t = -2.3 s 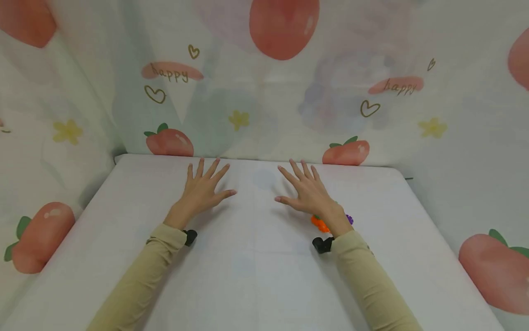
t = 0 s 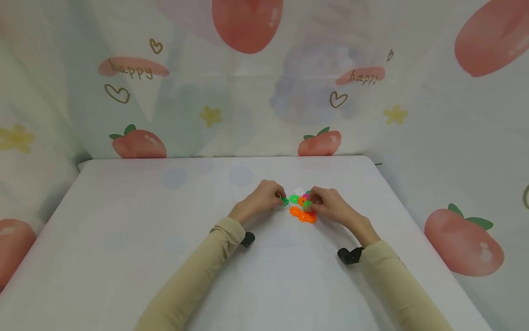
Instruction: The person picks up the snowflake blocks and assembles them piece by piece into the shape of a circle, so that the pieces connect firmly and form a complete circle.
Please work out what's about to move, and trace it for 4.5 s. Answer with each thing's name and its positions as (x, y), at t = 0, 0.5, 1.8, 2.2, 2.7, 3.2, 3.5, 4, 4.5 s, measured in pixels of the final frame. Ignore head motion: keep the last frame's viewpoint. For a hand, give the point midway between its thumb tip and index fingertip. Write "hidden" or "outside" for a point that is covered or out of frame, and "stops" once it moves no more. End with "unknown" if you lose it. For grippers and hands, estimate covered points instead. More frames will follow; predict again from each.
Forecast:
dark green snowflake block: (285, 201) (248, 200) (233, 199) (232, 201) (229, 215) (220, 206) stops
light green snowflake block: (308, 205) (280, 198) (241, 197) (240, 197) (233, 205) (223, 197) stops
left hand: (293, 202) (259, 199) (241, 200) (243, 198) (240, 204) (232, 199) stops
right hand: (316, 205) (290, 197) (250, 194) (248, 192) (249, 194) (283, 184) (296, 184) (306, 190) (299, 186)

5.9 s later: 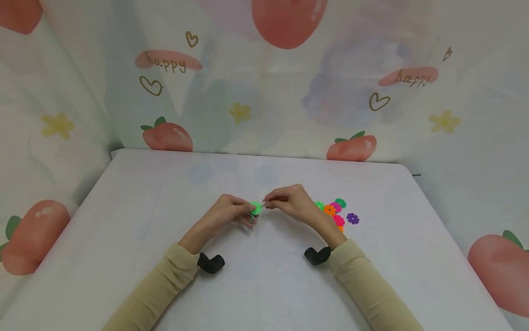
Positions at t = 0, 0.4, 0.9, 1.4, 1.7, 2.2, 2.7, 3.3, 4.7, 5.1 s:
light green snowflake block: (256, 209) (256, 207) (256, 215) (254, 215) (252, 213) (250, 215) (250, 215) (250, 213) (250, 214) (249, 217)
light green snowflake block: (319, 206) (319, 206) (319, 206) (319, 206) (319, 206) (319, 206) (320, 206) (318, 205) (267, 198) (263, 201)
right hand: (275, 204) (273, 203) (271, 206) (299, 200) (320, 202) (330, 207) (328, 206) (327, 206) (277, 196) (271, 198)

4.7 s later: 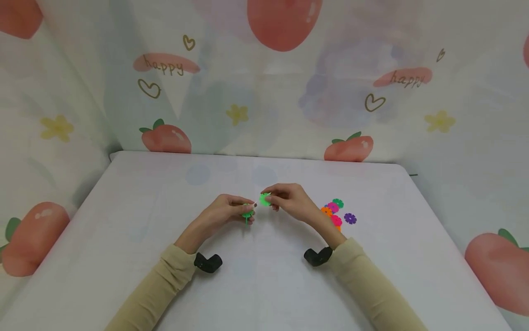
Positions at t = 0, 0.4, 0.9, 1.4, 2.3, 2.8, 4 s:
dark green snowflake block: (246, 221) (247, 223) (255, 230) (254, 234) stops
light green snowflake block: (247, 214) (247, 218) (252, 222) (248, 225) stops
white snowflake block: (254, 206) (253, 207) (255, 211) (251, 215) stops
light green snowflake block: (264, 199) (260, 201) (257, 202) (253, 206) stops
orange snowflake block: (326, 212) (326, 212) (326, 212) (326, 212) (326, 212) (326, 212) (274, 203)
right hand: (274, 197) (268, 198) (268, 200) (277, 199) (333, 206) (336, 210) (284, 202)

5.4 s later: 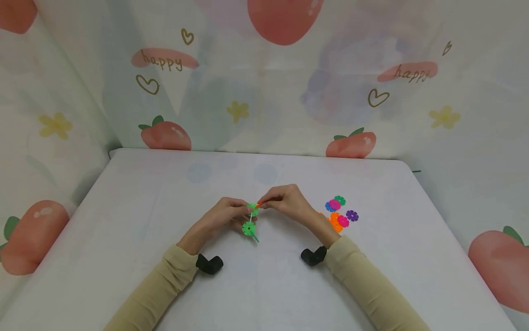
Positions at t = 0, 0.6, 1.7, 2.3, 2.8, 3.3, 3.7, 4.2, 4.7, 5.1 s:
light green snowflake block: (253, 210) (250, 205) (242, 209) (244, 211) (244, 211) (245, 212) (245, 214) (246, 214) (245, 214) (238, 206)
orange snowflake block: (259, 205) (255, 198) (247, 197) (249, 199) (248, 199) (250, 199) (250, 202) (250, 203) (250, 204) (243, 198)
orange snowflake block: hidden hidden (319, 217) (303, 212) (281, 201) (262, 194) (257, 193) (254, 196) (254, 198) (248, 191)
left hand: (263, 211) (260, 207) (256, 202) (257, 203) (258, 203) (259, 203) (259, 204) (259, 204) (259, 205) (252, 194)
right hand: (270, 204) (273, 194) (329, 214) (315, 208) (291, 198) (272, 192) (267, 191) (263, 192) (262, 193) (281, 187)

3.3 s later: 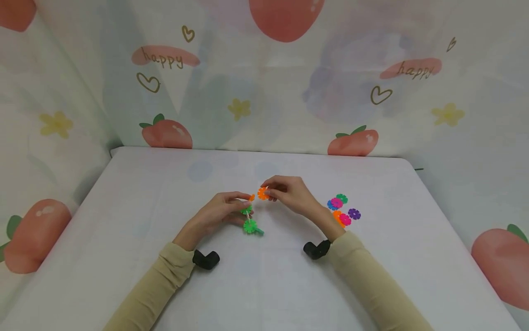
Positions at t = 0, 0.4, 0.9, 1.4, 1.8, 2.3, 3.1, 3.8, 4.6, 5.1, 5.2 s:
dark green snowflake block: (260, 233) (258, 234) (259, 236) (259, 236) (253, 229) (248, 231) (255, 228) (256, 229) (256, 231) (260, 235) (260, 234)
light green snowflake block: (250, 226) (249, 228) (250, 229) (250, 230) (244, 223) (239, 225) (246, 224) (246, 226) (246, 228) (250, 231) (250, 231)
white snowflake block: (249, 217) (248, 219) (248, 220) (248, 220) (242, 214) (236, 217) (241, 217) (242, 218) (242, 220) (246, 223) (245, 223)
light green snowflake block: (246, 211) (247, 212) (247, 213) (247, 213) (240, 205) (233, 207) (237, 208) (237, 210) (238, 211) stops
orange snowflake block: (251, 198) (252, 200) (252, 202) (251, 203) (245, 197) (238, 199) (240, 199) (241, 200) (241, 202) (245, 204) (245, 204)
orange snowflake block: (264, 193) (259, 192) (256, 194) (255, 197) (250, 189) (243, 192) (244, 191) (244, 192) (244, 194) (249, 197) (248, 197)
pink snowflake block: (337, 202) (337, 202) (337, 202) (337, 202) (337, 202) (337, 202) (336, 201) (332, 199) (280, 194) (259, 192) (258, 194)
left hand: (261, 201) (261, 202) (261, 202) (261, 203) (254, 193) (252, 194) (253, 197) (253, 198) (254, 199) (257, 201) (257, 201)
right hand: (274, 190) (269, 189) (265, 191) (263, 191) (283, 185) (320, 196) (342, 204) (340, 200) (291, 194) (271, 192) (270, 193)

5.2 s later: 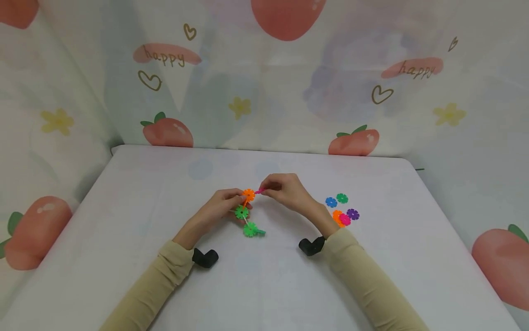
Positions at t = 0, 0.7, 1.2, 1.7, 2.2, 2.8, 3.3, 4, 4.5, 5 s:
dark green snowflake block: (260, 233) (262, 233) (268, 231) (272, 232) (273, 233) (273, 233) (273, 233) (274, 233) (272, 236) (277, 226)
light green snowflake block: (250, 230) (252, 231) (258, 231) (262, 234) (263, 234) (263, 235) (263, 235) (264, 237) (261, 238) (268, 231)
white snowflake block: (246, 222) (247, 223) (252, 223) (254, 229) (255, 230) (255, 231) (255, 231) (256, 233) (253, 234) (259, 228)
light green snowflake block: (241, 212) (242, 213) (246, 217) (247, 224) (247, 225) (247, 225) (247, 227) (248, 227) (246, 228) (251, 225)
orange snowflake block: (246, 203) (246, 204) (247, 208) (246, 213) stops
orange snowflake block: (249, 196) (249, 197) (248, 198) (245, 202) (246, 207) stops
blue snowflake block: (331, 202) (331, 202) (331, 202) (331, 203) (331, 204) (311, 200) (291, 195) (263, 194) (261, 195) (256, 191)
right hand: (270, 192) (266, 193) (275, 188) (320, 196) (340, 203) (320, 200) (299, 194) (274, 193) (270, 193) (268, 189)

